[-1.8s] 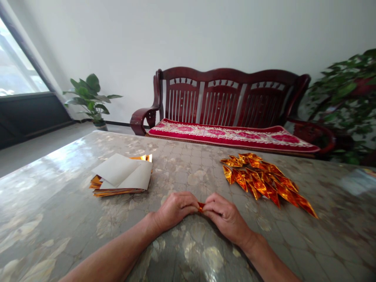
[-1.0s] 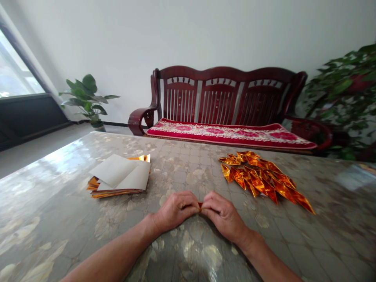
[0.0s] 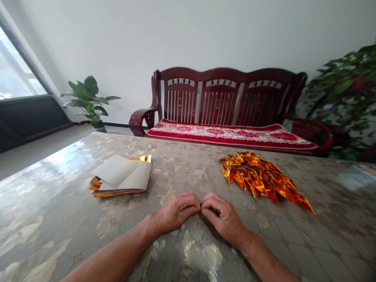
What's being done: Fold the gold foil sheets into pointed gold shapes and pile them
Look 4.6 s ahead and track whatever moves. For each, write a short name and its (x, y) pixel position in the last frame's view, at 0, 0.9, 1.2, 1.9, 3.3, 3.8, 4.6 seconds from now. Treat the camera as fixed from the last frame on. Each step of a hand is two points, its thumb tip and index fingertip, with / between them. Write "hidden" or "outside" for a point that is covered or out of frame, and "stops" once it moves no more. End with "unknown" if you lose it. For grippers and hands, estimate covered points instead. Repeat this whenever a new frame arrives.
folded gold foil piece: (200, 208) (201, 207) (199, 203) (200, 204) (199, 203) (200, 200) (200, 198)
left hand: (199, 208)/(199, 214) (198, 206)/(199, 213) (195, 202)/(196, 205) (197, 204)/(200, 208) (194, 201)/(193, 201) (191, 202)/(192, 200) (190, 199)/(192, 201)
right hand: (203, 208)/(204, 215) (205, 207)/(203, 214) (205, 205)/(199, 202) (206, 205)/(198, 204) (209, 202)/(199, 201) (211, 201)/(205, 194) (211, 198)/(206, 193)

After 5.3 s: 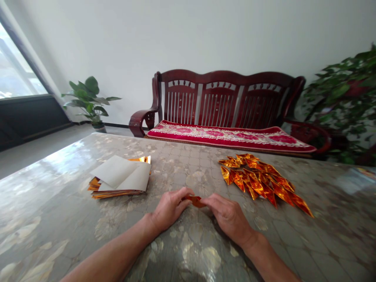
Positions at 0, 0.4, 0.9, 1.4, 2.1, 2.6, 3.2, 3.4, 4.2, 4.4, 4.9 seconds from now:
left hand: (191, 201)/(194, 200) (190, 203)/(196, 204) (189, 200)/(188, 202) (190, 198)/(191, 199) (189, 199)/(193, 200) (190, 201)/(193, 203) (191, 200)/(195, 202) (192, 201)/(196, 202) (196, 204)/(198, 205) stops
right hand: (211, 204)/(199, 203) (209, 206)/(199, 206) (210, 203)/(205, 198) (210, 204)/(205, 198) (209, 205)/(206, 206) (208, 206)/(201, 204) (207, 203)/(201, 202) (207, 203)/(202, 202) (206, 203)/(203, 205) stops

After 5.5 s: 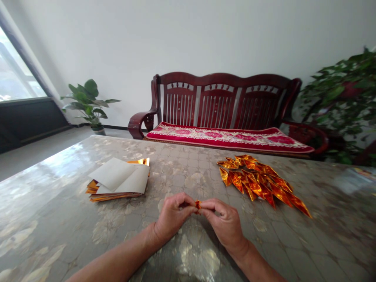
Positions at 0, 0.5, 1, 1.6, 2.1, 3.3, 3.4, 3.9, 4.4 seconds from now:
folded gold foil piece: (198, 206) (198, 208) (198, 208) (197, 199) (200, 200) (199, 197) stops
left hand: (195, 207)/(195, 209) (196, 207)/(197, 211) (197, 206)/(197, 215) (184, 199)/(189, 202) (189, 199)/(198, 201) (187, 198)/(191, 199) (186, 197)/(190, 198) (186, 199)/(188, 200) (186, 197)/(184, 197)
right hand: (201, 207)/(198, 208) (203, 207)/(198, 208) (201, 208)/(196, 210) (209, 203)/(201, 202) (209, 203)/(202, 203) (210, 200)/(203, 194) (209, 201)/(203, 192) (213, 198)/(207, 192) (210, 196)/(207, 194)

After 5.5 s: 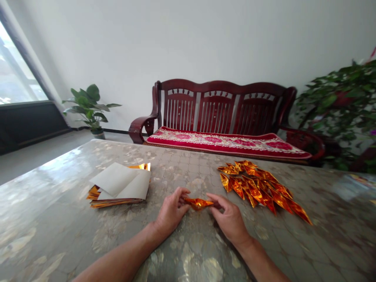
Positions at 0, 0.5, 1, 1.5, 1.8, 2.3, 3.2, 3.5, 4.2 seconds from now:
folded gold foil piece: (198, 204) (196, 206) (197, 208) (201, 196) (211, 193) (285, 203) (277, 205) (274, 204) hidden
left hand: (188, 206)/(189, 195) (185, 207)/(190, 205) (184, 207)/(190, 205) (183, 202)/(185, 192) (184, 204)/(188, 198) (185, 205)/(190, 200) (186, 207)/(191, 208) (187, 207)/(191, 210) (187, 207)/(191, 212)
right hand: (212, 207)/(205, 194) (213, 213)/(204, 212) (211, 212)/(202, 214) (214, 205)/(206, 202) (224, 203)/(216, 200) (296, 208)/(290, 200) (285, 213)/(277, 205) (283, 213)/(275, 203) (278, 212)/(274, 201)

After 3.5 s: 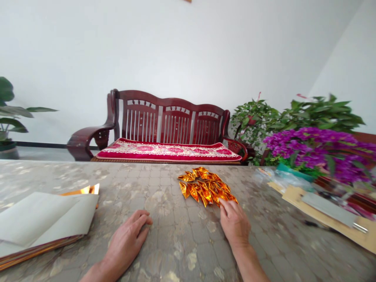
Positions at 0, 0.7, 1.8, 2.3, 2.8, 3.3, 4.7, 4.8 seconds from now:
right hand: (224, 205)/(220, 199) (222, 205)/(219, 197) (226, 212)/(221, 196) (219, 205)/(222, 196) (219, 205)/(220, 193) (219, 202)/(220, 195) (217, 199)/(217, 195) (218, 202)/(218, 198)

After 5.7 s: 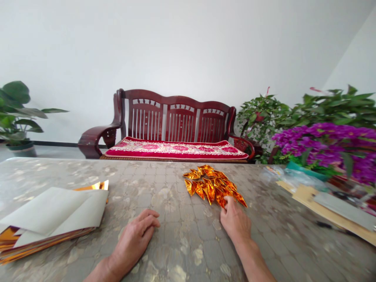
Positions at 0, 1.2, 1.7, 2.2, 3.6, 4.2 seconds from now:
right hand: (225, 207)/(225, 199) (228, 203)/(225, 197) (223, 200)/(221, 194) stops

